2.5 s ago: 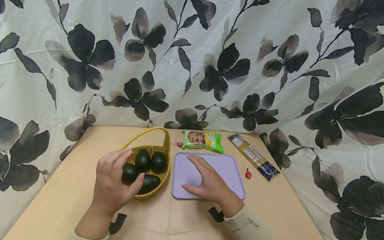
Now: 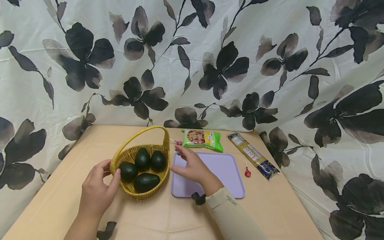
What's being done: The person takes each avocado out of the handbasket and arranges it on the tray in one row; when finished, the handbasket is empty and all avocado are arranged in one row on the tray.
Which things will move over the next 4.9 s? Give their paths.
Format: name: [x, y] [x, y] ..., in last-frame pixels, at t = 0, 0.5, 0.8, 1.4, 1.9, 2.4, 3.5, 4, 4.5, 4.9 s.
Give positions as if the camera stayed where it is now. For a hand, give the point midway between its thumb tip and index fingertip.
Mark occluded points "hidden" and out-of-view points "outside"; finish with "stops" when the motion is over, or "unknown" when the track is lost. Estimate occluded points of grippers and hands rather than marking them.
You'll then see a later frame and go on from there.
dark green avocado: [158, 161] [158, 161] [158, 161] [158, 161] [158, 161] [158, 161] [150, 169] [150, 169] [150, 167] [145, 164]
right hand: [170, 156] [165, 155] [162, 154] [154, 151] [150, 156] [147, 159] [148, 165] [148, 163] [147, 159] [142, 156]

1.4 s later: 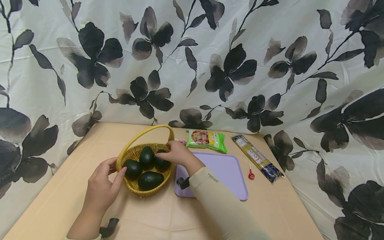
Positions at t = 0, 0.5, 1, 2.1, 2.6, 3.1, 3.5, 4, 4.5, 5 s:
dark green avocado: [162, 161] [162, 161] [162, 161] [158, 167] [158, 167] [158, 165] [154, 161] [154, 158] [155, 154] [161, 153]
right hand: [159, 150] [156, 155] [152, 158] [153, 163] [153, 161] [152, 158] [148, 155] [148, 150] [148, 147] [154, 150]

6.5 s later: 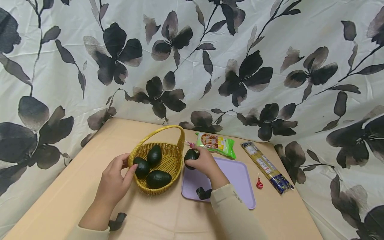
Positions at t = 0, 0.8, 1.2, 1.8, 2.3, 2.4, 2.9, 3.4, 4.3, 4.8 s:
dark green avocado: [191, 159] [191, 167] [191, 169] [191, 172] stops
right hand: [187, 154] [186, 163] [186, 165] [187, 166] [189, 161] [189, 159] [187, 153] [180, 150] [164, 160] [157, 165]

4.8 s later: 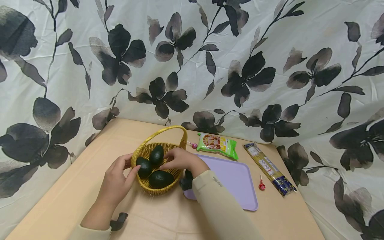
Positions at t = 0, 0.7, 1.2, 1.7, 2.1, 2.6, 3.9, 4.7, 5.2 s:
dark green avocado: [161, 179] [161, 179] [160, 182] [161, 181] [163, 178] [167, 173] [174, 160] [184, 156] [193, 157]
right hand: [160, 164] [154, 175] [152, 180] [154, 179] [155, 176] [156, 169] [165, 156] [181, 154] [189, 153]

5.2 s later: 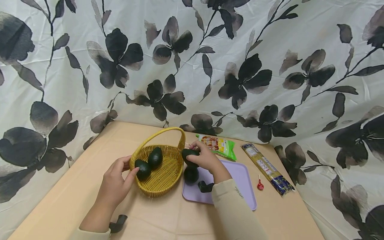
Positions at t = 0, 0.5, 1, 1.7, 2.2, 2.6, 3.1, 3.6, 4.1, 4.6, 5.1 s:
dark green avocado: [191, 157] [198, 158] [203, 160] [206, 167] [206, 173] stops
right hand: [187, 154] [192, 151] [196, 153] [201, 161] [202, 167] [203, 165] [204, 165] [205, 156] [196, 152] [182, 150] [172, 146]

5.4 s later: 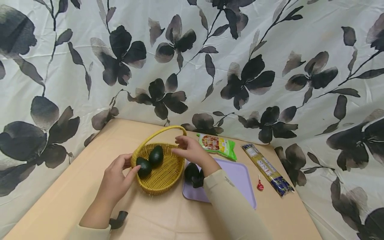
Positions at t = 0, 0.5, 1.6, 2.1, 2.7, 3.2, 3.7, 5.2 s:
dark green avocado: [156, 156] [156, 156] [156, 156] [156, 156] [156, 156] [156, 159] [157, 159] [159, 148]
right hand: [171, 144] [165, 145] [159, 145] [157, 146] [152, 149] [150, 154] [150, 155] [151, 150]

